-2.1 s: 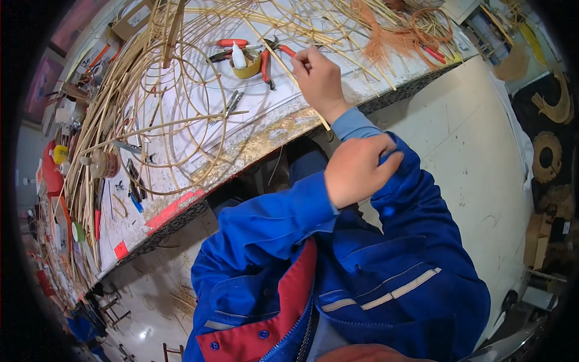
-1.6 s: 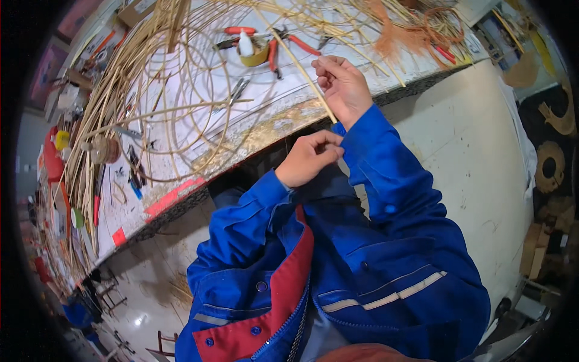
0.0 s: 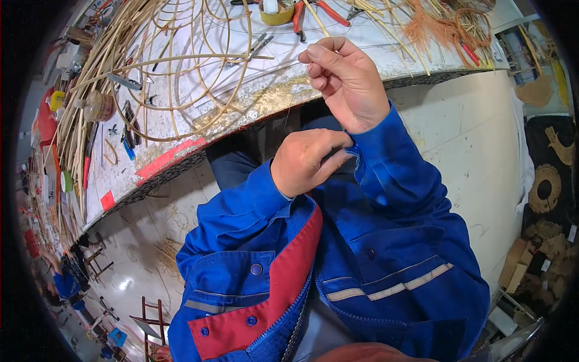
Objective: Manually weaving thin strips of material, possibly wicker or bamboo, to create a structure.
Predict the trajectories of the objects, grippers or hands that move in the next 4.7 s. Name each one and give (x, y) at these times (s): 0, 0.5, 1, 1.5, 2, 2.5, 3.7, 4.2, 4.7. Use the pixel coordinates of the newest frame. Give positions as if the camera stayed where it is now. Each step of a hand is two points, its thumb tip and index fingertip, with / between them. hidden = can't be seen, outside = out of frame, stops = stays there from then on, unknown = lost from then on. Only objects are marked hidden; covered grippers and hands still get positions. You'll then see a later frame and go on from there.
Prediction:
thin orange binding thread: (294, 62) (287, 69) (304, 83) (291, 125) (274, 144) (275, 141) (273, 146) (277, 149) (274, 138)
left hand: (346, 156)/(348, 142) (341, 158)/(347, 146) (312, 129)/(307, 117) (290, 145)/(299, 132) (270, 146)/(276, 137) (266, 153)/(272, 154) (265, 153)/(271, 155) (269, 153)/(273, 154) (276, 144)/(277, 129)
right hand: (319, 47)/(317, 46) (306, 57)/(305, 57) (310, 75)/(315, 73) (295, 121)/(298, 116) (278, 139)/(278, 130) (285, 129)/(285, 126) (279, 138)/(274, 133) (280, 135)/(278, 135) (281, 134)/(279, 134)

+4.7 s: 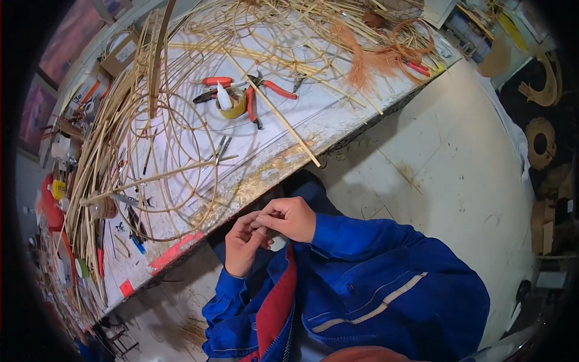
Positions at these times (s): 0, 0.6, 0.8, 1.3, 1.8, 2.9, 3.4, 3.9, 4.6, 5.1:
thin orange binding thread: (258, 224) (261, 220) (249, 227) (241, 220) (227, 235) (227, 227) (236, 229) (227, 231) (249, 222) (227, 224)
left hand: (261, 228)/(259, 214) (256, 230)/(260, 230) (249, 237)/(254, 237) (244, 228)/(250, 228) (218, 235)/(226, 231) (227, 241)/(234, 234) (227, 253)/(232, 253) (211, 261)/(212, 262) (253, 231)/(254, 227) (220, 238)/(225, 227)
right hand: (262, 219)/(261, 219) (285, 166)/(291, 166) (305, 97)/(306, 94) (313, 91)/(316, 89) (233, 233)/(237, 232) (239, 231)/(238, 229) (254, 186)/(255, 189) (269, 160)/(272, 166) (248, 215)/(256, 216) (240, 223)/(237, 217)

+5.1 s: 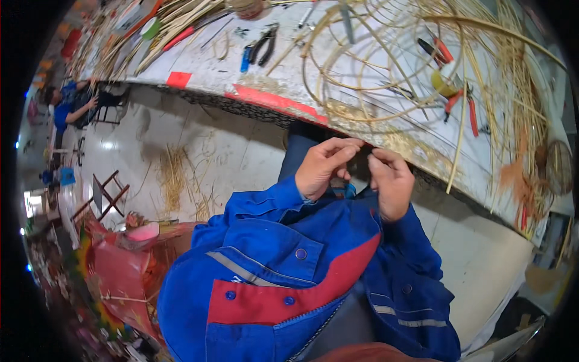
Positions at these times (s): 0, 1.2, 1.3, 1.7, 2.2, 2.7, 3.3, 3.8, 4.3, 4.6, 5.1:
bamboo hoop frame: (380, 56) (380, 56) (380, 56) (380, 56) (380, 56) (380, 56) (380, 56) (380, 56) (384, 58) (328, 38) (348, 42)
thin orange binding thread: (366, 148) (387, 174) (392, 175) (393, 185) (397, 171) (408, 158) hidden hidden hidden hidden hidden
silver metal spring clip: (403, 92) (403, 92) (403, 92) (403, 92) (403, 92) (403, 92) (403, 92) (403, 92) (384, 101) (372, 106) (387, 109)
left hand: (353, 149)/(359, 146) (358, 134)/(359, 125) (374, 124)/(373, 115) (410, 291)/(407, 290) unknown
right hand: (377, 160)/(376, 151) (407, 159)/(407, 156) (410, 161)/(409, 159) (412, 170)/(411, 171) (421, 155)/(420, 155) (429, 138)/(426, 139) (429, 141)/(427, 141) (433, 138)/(431, 137) (433, 144)/(432, 141) (427, 140)/(428, 139) (425, 142)/(425, 140)

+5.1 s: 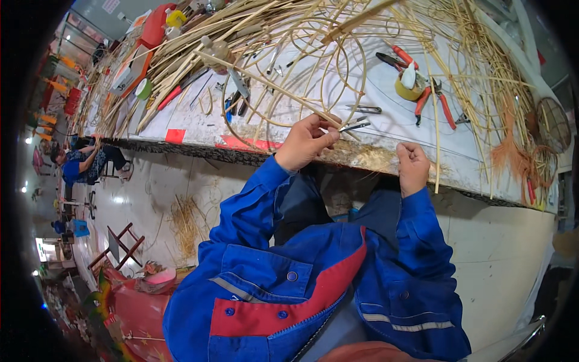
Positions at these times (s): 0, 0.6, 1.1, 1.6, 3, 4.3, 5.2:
bamboo hoop frame: (299, 77) (300, 78) (300, 77) (296, 79) (295, 80) (290, 85) (291, 88)
thin orange binding thread: hidden (376, 181) (379, 183) (372, 180) (362, 179) (337, 138) (332, 153)
silver metal spring clip: (356, 126) (353, 127) (353, 127) (347, 127) (375, 123) (382, 122) (382, 122)
left hand: (337, 135)/(337, 122) (339, 135)/(338, 124) (338, 135)/(337, 124) (331, 134)/(329, 126) (332, 134)/(331, 123) (329, 140)/(326, 137) (335, 145)/(334, 138)
right hand: (398, 146)/(398, 145) (366, 124)/(364, 118) (367, 125)/(365, 117) (361, 130)/(360, 124) (375, 126)/(375, 122) (343, 131)/(345, 127) (339, 154)/(338, 150)

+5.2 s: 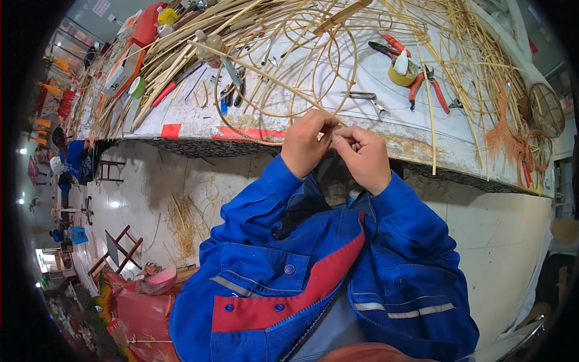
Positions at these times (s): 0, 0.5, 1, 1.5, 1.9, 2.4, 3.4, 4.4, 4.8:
thin orange binding thread: (331, 138) (331, 133) (330, 131) (327, 129) (326, 131) (326, 133) (322, 139) (320, 134) (315, 139)
left hand: (334, 129)/(333, 123) (331, 127)/(330, 123) (330, 128)/(326, 125) (323, 122)/(324, 123) (324, 122)/(323, 122) (327, 124)/(325, 121) (327, 127)/(323, 125) (316, 116)/(311, 119) (318, 118)/(312, 118)
right hand: (338, 138)/(337, 135) (340, 119)/(339, 120) (337, 123)/(338, 118) (335, 117)/(329, 112) (336, 119)/(334, 114) (337, 118)/(336, 116) (337, 122)/(337, 119) (345, 124)/(347, 124) (350, 124)/(350, 122)

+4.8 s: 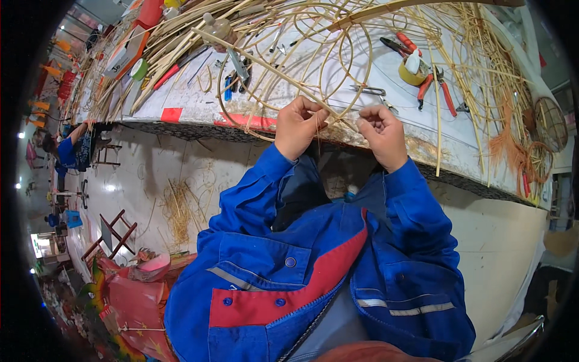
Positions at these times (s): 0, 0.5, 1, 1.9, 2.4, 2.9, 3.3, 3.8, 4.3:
small dark metal thread snips: (371, 91) (371, 91) (371, 91) (371, 91) (371, 91) (371, 91) (368, 88) (358, 124) (347, 125)
right hand: (358, 118)/(358, 117) (343, 126)/(343, 124) (348, 130)/(352, 127) (343, 121)/(349, 118) (342, 123)/(345, 124) (368, 113)/(367, 116) (372, 86)/(376, 83) (357, 124)/(362, 116) (341, 125)/(347, 116)

